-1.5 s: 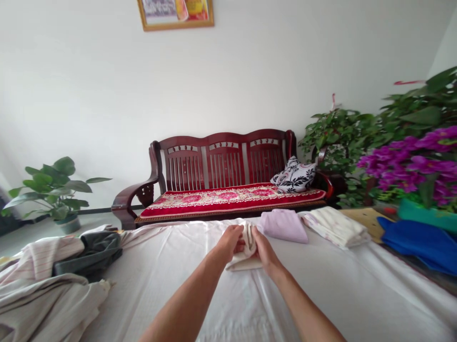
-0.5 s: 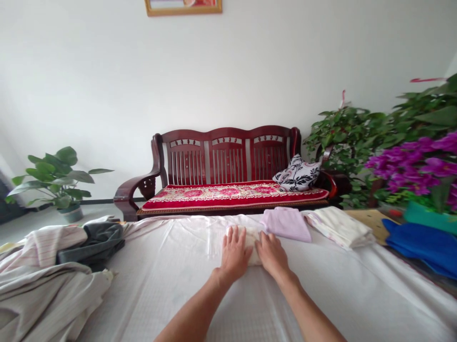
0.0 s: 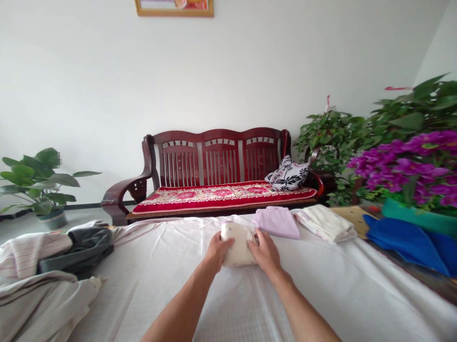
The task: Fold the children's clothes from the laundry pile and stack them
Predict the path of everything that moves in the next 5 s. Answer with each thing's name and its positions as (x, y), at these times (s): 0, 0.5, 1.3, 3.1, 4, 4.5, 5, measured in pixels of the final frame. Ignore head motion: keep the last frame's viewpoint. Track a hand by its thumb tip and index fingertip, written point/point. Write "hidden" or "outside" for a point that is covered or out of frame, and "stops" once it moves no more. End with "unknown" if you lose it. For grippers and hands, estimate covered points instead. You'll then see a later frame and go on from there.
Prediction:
cream child's garment: (239, 244) (239, 244) (237, 245) (320, 216) (328, 217) stops
left hand: (237, 238)/(232, 234) (236, 251)/(231, 233) (230, 252)/(223, 237) (226, 255)/(228, 247) (225, 295)/(235, 275) (216, 313)/(229, 290) (214, 311)/(229, 289)
right hand: (251, 240)/(254, 229) (246, 247)/(243, 234) (250, 238)/(249, 235) (321, 209)/(322, 202) (262, 259)/(260, 247) (275, 235)/(266, 223) unknown

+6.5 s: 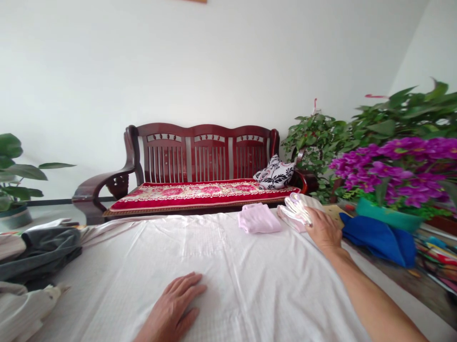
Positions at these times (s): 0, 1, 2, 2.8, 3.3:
cream child's garment: (306, 208) (271, 235) stops
pink striped pants: (10, 246) (10, 246) (10, 246) (4, 249) outside
left hand: (193, 308)/(208, 290) (195, 311)/(207, 291) (36, 260)/(47, 255) outside outside
right hand: (310, 222)/(304, 209) (248, 237)/(247, 224) (226, 266)/(225, 254) stops

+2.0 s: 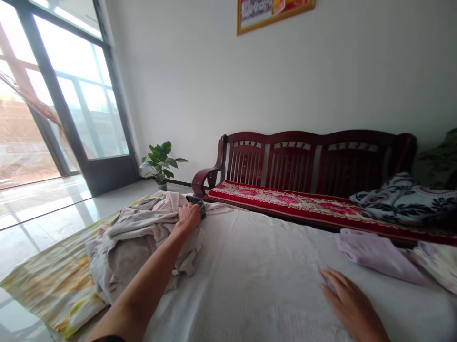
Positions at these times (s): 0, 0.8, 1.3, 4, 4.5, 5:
pink striped pants: (169, 202) (171, 202) (178, 178) (410, 298) (274, 264) (274, 282)
left hand: (198, 212)/(200, 212) (177, 206)/(172, 203) (176, 172)/(173, 166) (311, 271)/(315, 270) (241, 236)/(243, 235) (254, 264)/(256, 263)

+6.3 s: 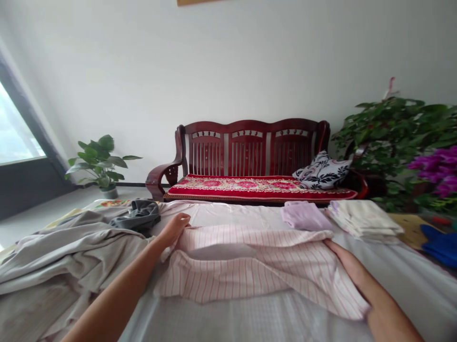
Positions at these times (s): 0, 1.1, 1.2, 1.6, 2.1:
pink striped pants: (257, 261) (262, 256) (261, 257) (260, 259) (265, 268)
right hand: (317, 242)/(307, 239) (320, 244)/(312, 242) (319, 246)/(311, 237) (318, 249)/(314, 235) (324, 253)/(315, 236)

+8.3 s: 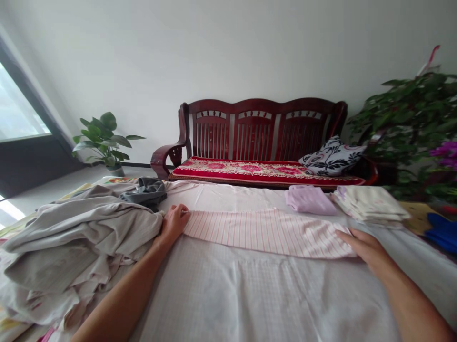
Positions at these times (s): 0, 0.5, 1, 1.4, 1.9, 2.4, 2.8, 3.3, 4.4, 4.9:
pink striped pants: (264, 233) (264, 228) (254, 227) (254, 228) (258, 228) (256, 228) (256, 228) (254, 227) (265, 230) (265, 230)
left hand: (187, 212)/(187, 212) (188, 205)/(189, 204) (187, 206)/(187, 205) (188, 209)/(187, 207) (203, 211)/(204, 204) (220, 235)/(224, 220) (222, 239)/(224, 238) (222, 236)/(219, 240) (220, 234)/(220, 239) (199, 220)/(199, 221)

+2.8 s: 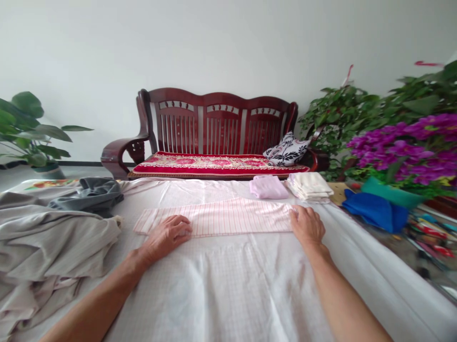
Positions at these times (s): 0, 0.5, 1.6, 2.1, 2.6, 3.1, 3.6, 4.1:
pink striped pants: (221, 218) (221, 217) (231, 219) (231, 219) (227, 219) (235, 216) (250, 217) hidden
left hand: (190, 234)/(192, 233) (189, 231)/(186, 235) (187, 230)/(188, 234) (164, 219)/(164, 220) (154, 213)/(148, 204) (202, 203)/(199, 200) (224, 206)/(229, 208) (216, 218)/(222, 213)
right hand: (293, 209)/(294, 207) (293, 207)/(295, 208) (266, 221)/(265, 207) (268, 220)/(267, 207) (264, 222)/(262, 210) (241, 213)/(235, 210) (235, 212)/(233, 212) unknown

